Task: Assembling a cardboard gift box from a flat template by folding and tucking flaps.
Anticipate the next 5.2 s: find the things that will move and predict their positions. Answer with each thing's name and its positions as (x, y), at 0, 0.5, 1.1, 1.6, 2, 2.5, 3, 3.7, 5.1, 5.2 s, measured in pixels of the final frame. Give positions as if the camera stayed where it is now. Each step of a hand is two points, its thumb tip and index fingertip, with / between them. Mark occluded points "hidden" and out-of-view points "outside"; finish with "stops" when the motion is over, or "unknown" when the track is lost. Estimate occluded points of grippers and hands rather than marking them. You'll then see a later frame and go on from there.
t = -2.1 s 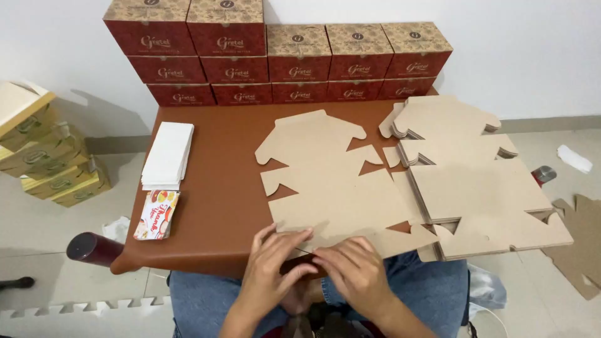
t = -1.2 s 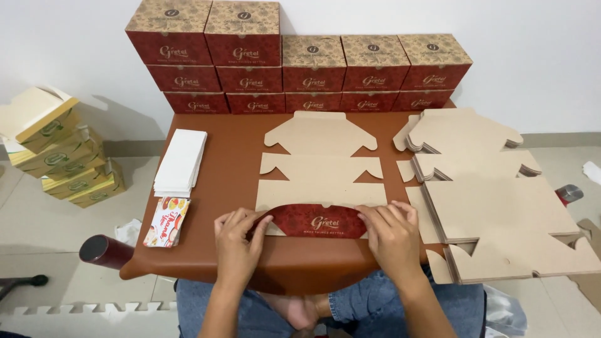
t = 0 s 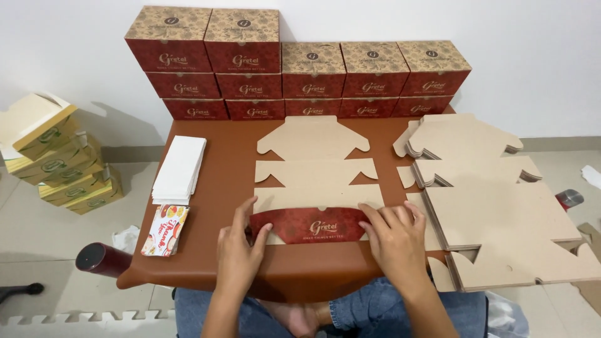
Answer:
red and brown cardboard gift box template: (317, 188) (320, 185) (319, 187) (319, 221) (324, 204) (321, 200) (326, 201) (306, 213) (306, 209) (315, 207)
left hand: (268, 229)/(253, 200) (271, 226)/(269, 206) (280, 228)/(274, 207) (251, 294)/(275, 253) (264, 228)/(249, 206) (258, 221)/(254, 204) (279, 235)/(261, 198) (294, 224)/(269, 197) (339, 240)/(332, 226) (341, 236)/(330, 223)
right hand: (363, 222)/(364, 203) (314, 251)/(327, 213) (323, 240)/(332, 204) (392, 289)/(363, 248) (385, 223)/(408, 195) (340, 218)/(352, 190) (288, 222)/(286, 196) (316, 264)/(331, 232) (360, 207)/(363, 208) (370, 206)/(373, 206)

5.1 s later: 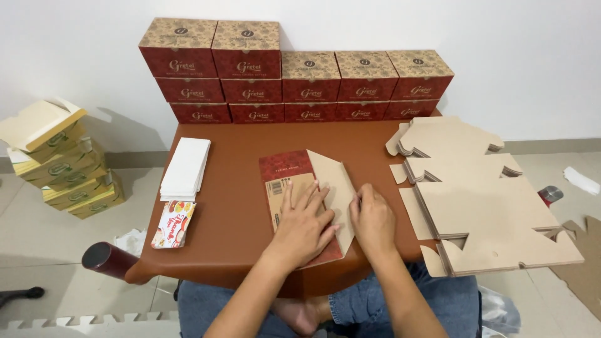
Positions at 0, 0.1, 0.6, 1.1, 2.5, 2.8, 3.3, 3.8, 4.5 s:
red and brown cardboard gift box template: (306, 202) (315, 199) (307, 210) (303, 207) (308, 170) (308, 169) (317, 193) stops
left hand: (338, 228)/(331, 216) (340, 223)/(330, 212) (273, 235)/(273, 208) (279, 243)/(269, 210) (323, 242)/(320, 214) (290, 209)/(283, 181) (288, 264)/(294, 253) (333, 241)/(318, 208) (343, 232)/(332, 206)
right hand: (357, 200)/(359, 201) (366, 198)/(369, 198) (346, 211)/(347, 178) (305, 202)/(317, 174) (342, 125)/(354, 99) (343, 219)/(343, 186) (373, 260)/(359, 243) (364, 273)/(359, 259) (355, 247)/(367, 224)

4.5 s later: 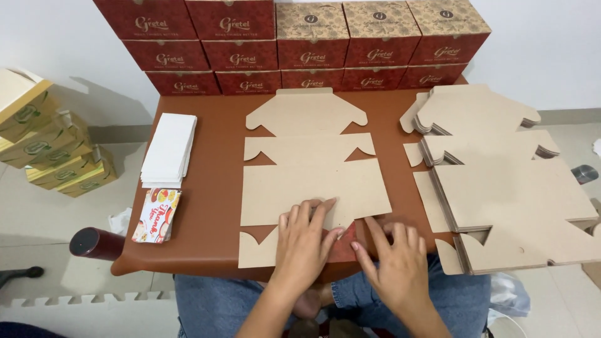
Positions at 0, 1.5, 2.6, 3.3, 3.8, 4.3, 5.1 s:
red and brown cardboard gift box template: (313, 180) (300, 182) (297, 183) (295, 182) (293, 178) (288, 186) (296, 183)
left hand: (342, 229)/(330, 198) (339, 233)/(325, 204) (337, 232)/(325, 206) (336, 235)/(325, 208) (328, 230)/(324, 210) (316, 236)/(316, 212) (269, 281)/(275, 261)
right hand: (356, 244)/(370, 217) (350, 172)/(357, 153) (338, 149)/(338, 140) (339, 148)/(327, 124) (307, 119)/(325, 101) (329, 251)/(334, 211) (327, 270)/(338, 227)

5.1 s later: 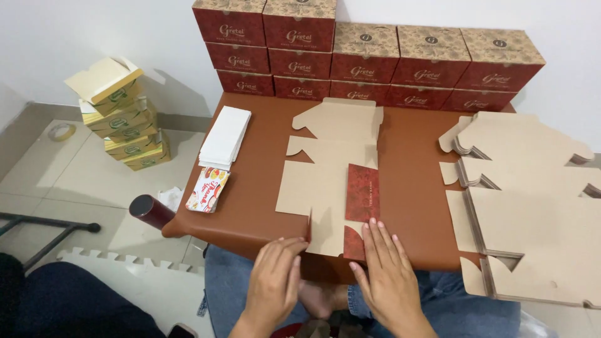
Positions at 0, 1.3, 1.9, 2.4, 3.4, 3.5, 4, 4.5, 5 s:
red and brown cardboard gift box template: (333, 178) (341, 177) (340, 177) (341, 175) (343, 177) (343, 177) (343, 176) (342, 176) (360, 176)
left hand: (299, 262)/(307, 244) (313, 234)/(311, 202) (314, 191)/(312, 176) (309, 181)/(304, 152) (320, 154)/(304, 131) (320, 154)/(306, 126) (340, 151)/(330, 118) (338, 126)/(333, 111) (286, 178)/(278, 167)
right hand: (352, 265)/(368, 226) (330, 269)/(330, 233) (318, 243)/(332, 204) (317, 243)/(331, 203) (318, 243)/(332, 204) (318, 243)/(332, 204) (317, 243)/(332, 204) (322, 261)/(318, 221) (466, 240)/(463, 201)

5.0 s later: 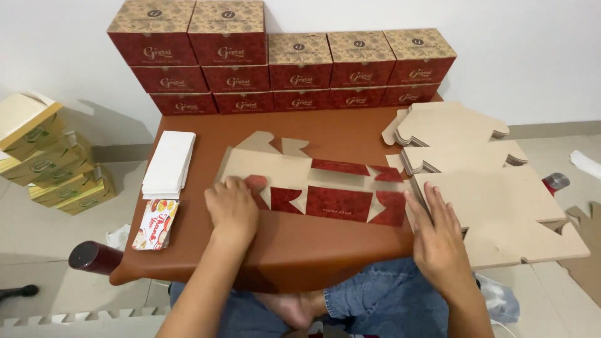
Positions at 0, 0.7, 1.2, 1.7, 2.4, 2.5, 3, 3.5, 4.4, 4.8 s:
red and brown cardboard gift box template: (315, 183) (313, 187) (299, 198) (301, 204) (301, 209) (301, 210) (297, 215) (315, 205) (313, 193) (312, 194)
left hand: (243, 195)/(233, 185) (338, 203)/(343, 196) (341, 213)/(350, 207) (342, 216)/(345, 212) (343, 222)/(354, 218) (342, 223)/(354, 212) (348, 231)/(366, 216) (347, 259)/(351, 255) (292, 284)/(302, 257) (293, 271)/(297, 263)
right hand: (417, 229)/(409, 194) (396, 218)/(405, 216) (374, 217)/(373, 218) (387, 227)/(390, 227) (375, 233)/(376, 231) (375, 232)/(378, 232) (367, 241)/(369, 238) (421, 233)/(403, 215) (325, 279)/(324, 272) (313, 228)/(305, 209)

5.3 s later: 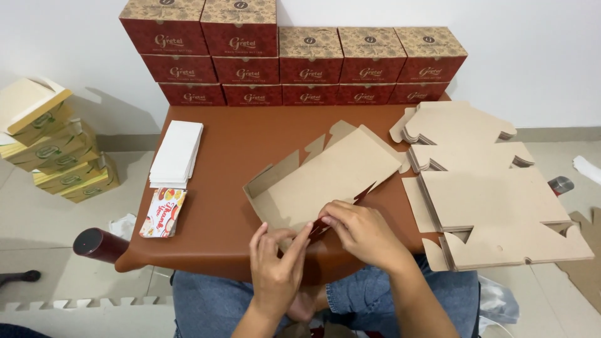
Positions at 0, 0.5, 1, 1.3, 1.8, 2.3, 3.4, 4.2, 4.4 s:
red and brown cardboard gift box template: (319, 186) (323, 182) (320, 180) (316, 180) (329, 201) (336, 193) (335, 193) (333, 194) (340, 193)
left hand: (305, 241)/(308, 223) (311, 233)/(314, 211) (315, 234)/(317, 212) (318, 234)/(323, 214) (291, 242)/(297, 227) (319, 228)/(333, 212) (316, 229)/(327, 223) (319, 230)/(330, 219) (334, 254)/(331, 226)
right hand: (329, 220)/(326, 222) (375, 201)/(369, 188) (353, 222)/(340, 215) (342, 225)/(331, 220) (385, 211)/(369, 198) (351, 248)/(349, 243) (348, 249)/(339, 228) (334, 248)/(332, 224) (346, 275)/(352, 226)

